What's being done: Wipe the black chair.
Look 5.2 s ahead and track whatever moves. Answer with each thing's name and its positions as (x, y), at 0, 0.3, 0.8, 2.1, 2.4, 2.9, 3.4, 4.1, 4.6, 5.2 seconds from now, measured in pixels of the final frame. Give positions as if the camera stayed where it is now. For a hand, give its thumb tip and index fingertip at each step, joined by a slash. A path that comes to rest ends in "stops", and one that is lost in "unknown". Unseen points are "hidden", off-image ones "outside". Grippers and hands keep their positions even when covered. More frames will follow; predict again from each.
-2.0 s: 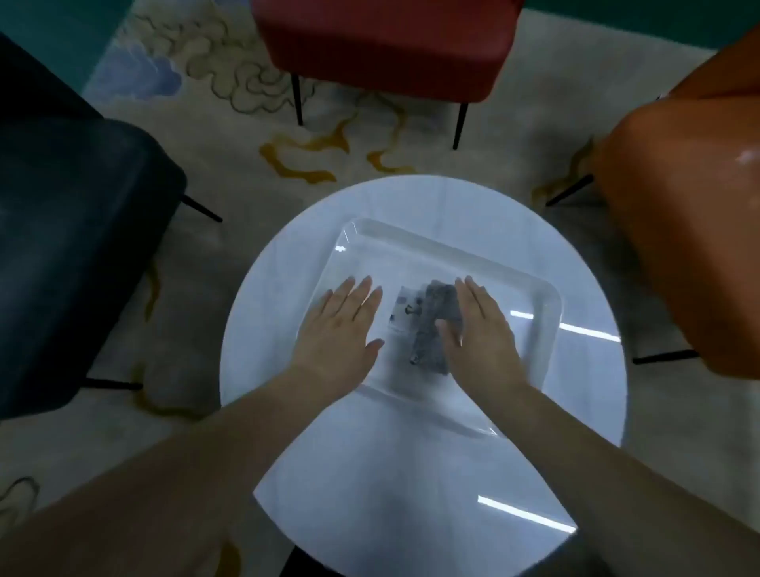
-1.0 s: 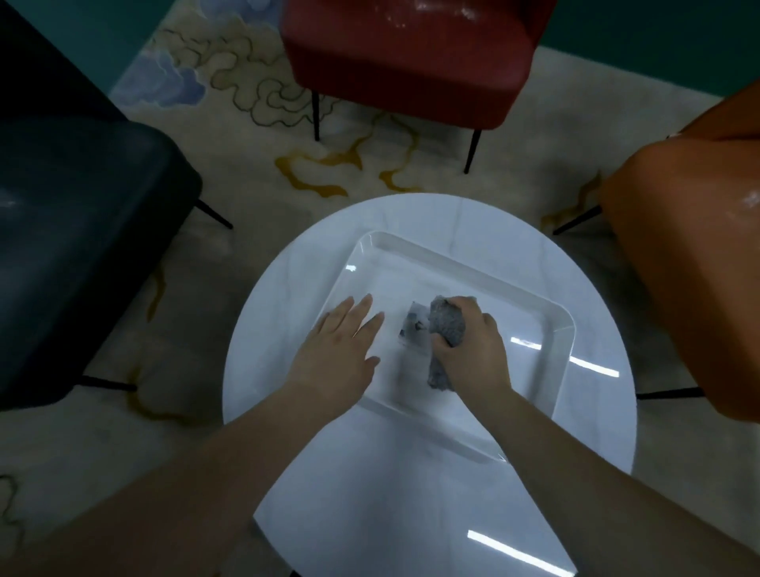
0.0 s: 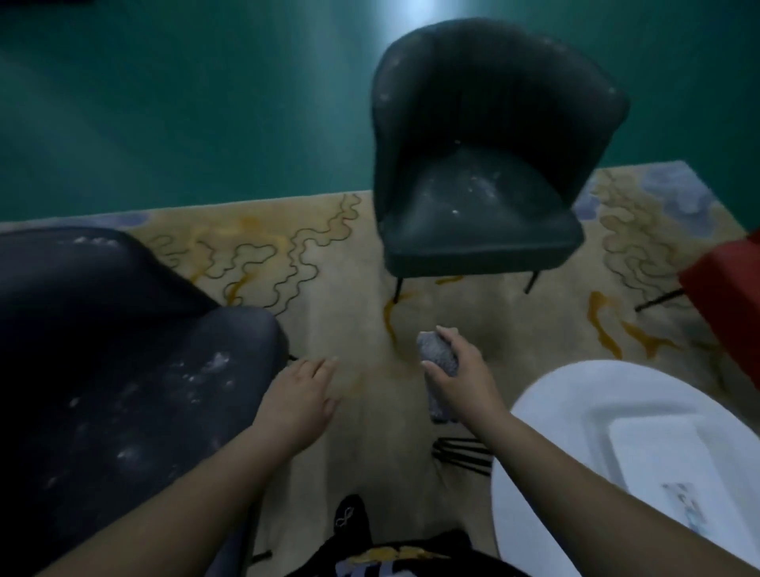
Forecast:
small gray rag: (437, 366) (318, 349) (199, 327) (50, 475) (54, 484) (57, 506) (38, 518) (41, 463) (68, 455) (37, 479)
left hand: (339, 392)/(336, 351) (234, 402)/(218, 364) (122, 442)/(83, 436) (58, 537)/(29, 550) (70, 549)/(35, 564) (77, 550)/(41, 567) (81, 551)/(45, 566) (65, 521)/(29, 538) (77, 482)/(24, 511) (79, 483)/(22, 523)
right hand: (424, 359)/(437, 325) (303, 346)/(308, 310) (184, 337)/(165, 313) (47, 485)/(14, 484) (58, 490)/(31, 485) (67, 508)/(51, 522) (50, 530)/(54, 517) (42, 467)/(35, 467) (75, 456)/(50, 464) (41, 476)/(44, 470)

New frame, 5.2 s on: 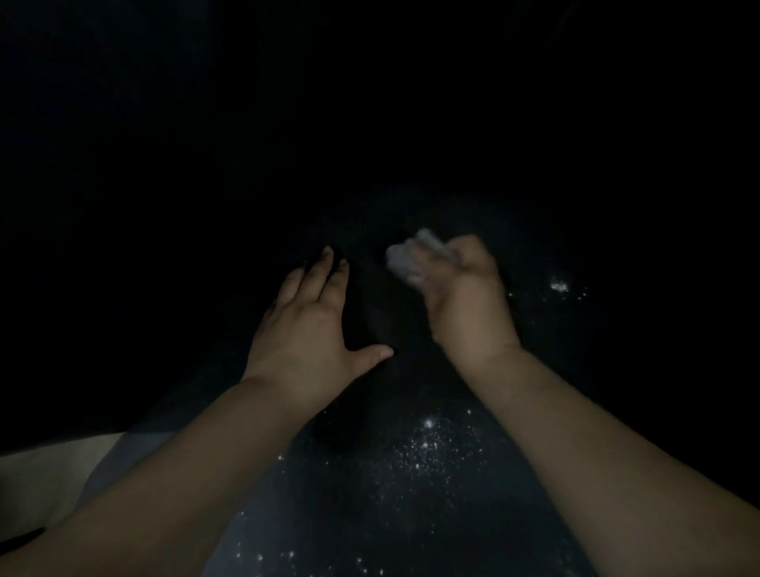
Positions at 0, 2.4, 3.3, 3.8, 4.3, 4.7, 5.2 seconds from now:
small gray rag: (414, 258) (588, 305) (589, 301) (602, 294) (458, 416) (411, 423) (377, 361)
left hand: (391, 347)/(340, 252) (448, 332)/(428, 261) (449, 365)/(446, 292) (413, 356)/(420, 296) (341, 392)/(353, 329) (293, 419)/(302, 350) (243, 436)/(241, 367)
right hand: (419, 269)/(431, 275) (570, 325)/(571, 320) (595, 291)/(607, 306) (602, 285)/(614, 303) (451, 428)/(432, 431) (406, 442)/(369, 443) (374, 378)/(378, 391)

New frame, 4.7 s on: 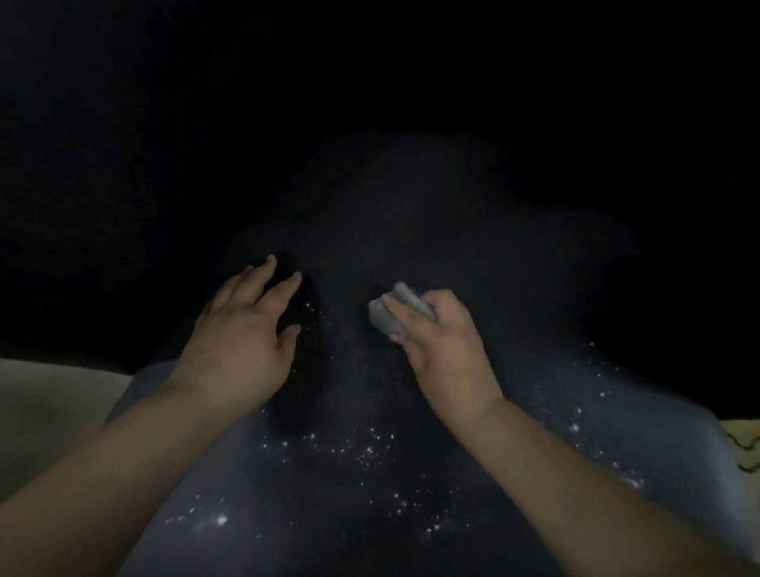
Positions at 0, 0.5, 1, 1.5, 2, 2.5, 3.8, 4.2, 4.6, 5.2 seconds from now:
small gray rag: (398, 310) (362, 261) (304, 270) (235, 335) (249, 368) (289, 357) (229, 424) (191, 468) (164, 494) (234, 514)
left hand: (297, 320)/(296, 264) (252, 351)/(241, 293) (228, 371)/(214, 312) (218, 390)/(206, 331) (185, 413)/(169, 351) (183, 437)/(171, 366) (139, 544)/(139, 443) (162, 572)/(125, 463) outside/(117, 469) outside/(113, 476)
right hand: (395, 331)/(365, 329) (362, 279)/(367, 286) (303, 294)/(279, 293) (226, 364)/(242, 368) (271, 375)/(231, 382) (303, 371)/(261, 381) (228, 442)/(220, 416) (182, 495)/(178, 494) (152, 527)/(136, 511) (221, 525)/(215, 502)

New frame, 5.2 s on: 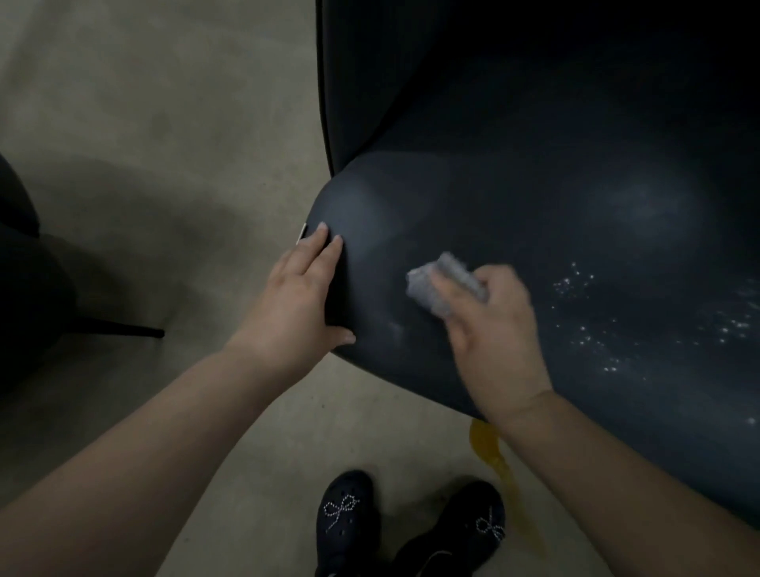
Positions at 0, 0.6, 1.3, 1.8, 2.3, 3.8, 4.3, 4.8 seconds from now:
small gray rag: (443, 285) (391, 311) (582, 299) (564, 298) (607, 234) (682, 405) (759, 386) outside
left hand: (352, 334)/(337, 227) (349, 332)/(337, 229) (446, 342)/(420, 232) (517, 349)/(494, 238) (565, 350)/(538, 238) (596, 389)/(614, 278) (672, 393)/(675, 278) (711, 402)/(679, 276)
right hand: (431, 291)/(426, 272) (397, 318)/(380, 298) (574, 315)/(577, 284) (553, 317)/(557, 272) (595, 255)/(593, 226) (670, 421)/(689, 381) (739, 402)/outside outside

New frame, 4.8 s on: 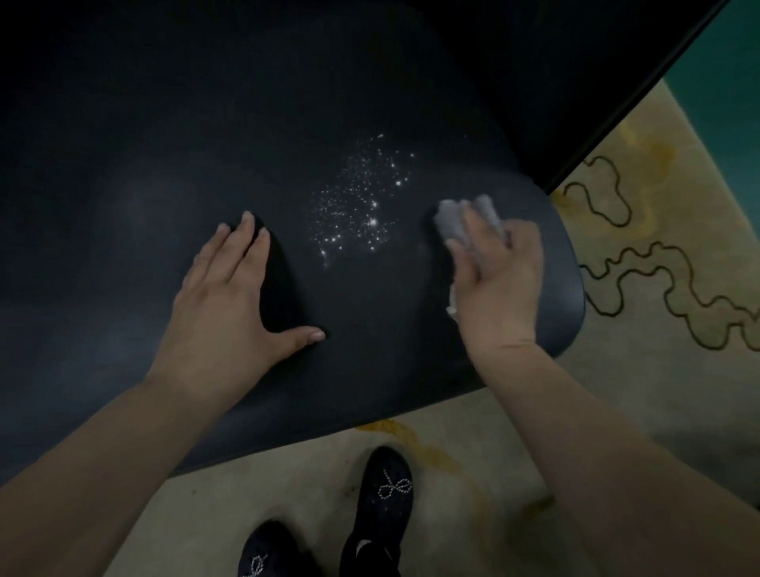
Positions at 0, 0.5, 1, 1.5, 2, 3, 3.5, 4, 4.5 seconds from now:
small gray rag: (467, 228) (430, 219) (338, 230) (313, 196) (368, 116) (496, 150) (483, 103) (435, 24) (280, 12)
left hand: (324, 333)/(259, 226) (310, 318)/(256, 201) (302, 301)/(261, 191) (282, 264)/(260, 161) (280, 258)/(253, 157) (332, 206)/(304, 108) (304, 201)/(277, 115) (266, 214)/(234, 105) (221, 181)/(183, 103)
right hand: (462, 231)/(473, 206) (420, 237)/(425, 194) (336, 247)/(331, 209) (320, 220)/(306, 171) (364, 126)/(373, 118) (485, 153)/(498, 133) (464, 122)/(490, 93) (445, 10)/(443, 27) outside/(284, 13)

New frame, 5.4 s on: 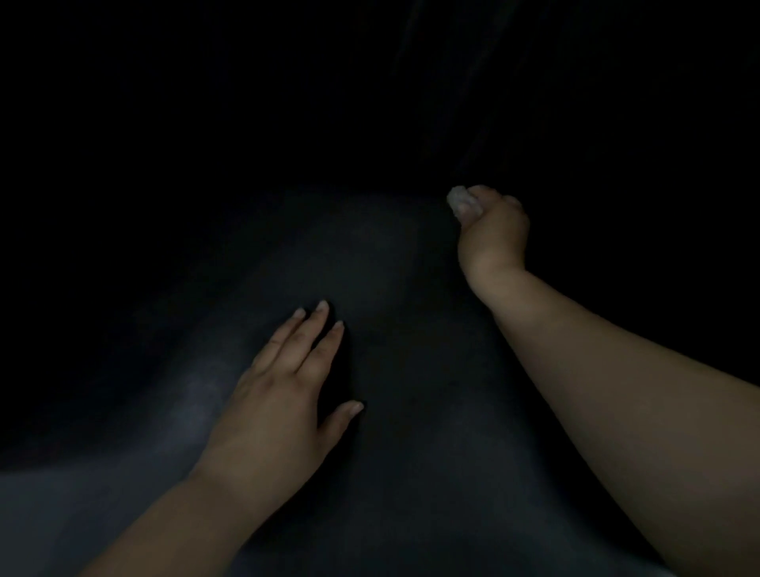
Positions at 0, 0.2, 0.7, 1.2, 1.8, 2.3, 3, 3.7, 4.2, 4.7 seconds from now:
small gray rag: (465, 205) (371, 206) (278, 458) (194, 395) outside hidden hidden hidden hidden hidden
left hand: (364, 404)/(343, 314) (331, 385)/(307, 306) (156, 460)/(138, 394) (50, 515)/(30, 446) unknown
right hand: (491, 199)/(477, 200) (377, 206)/(356, 209) (293, 486)/(264, 450) (207, 422)/(183, 389) outside/(233, 529) unknown

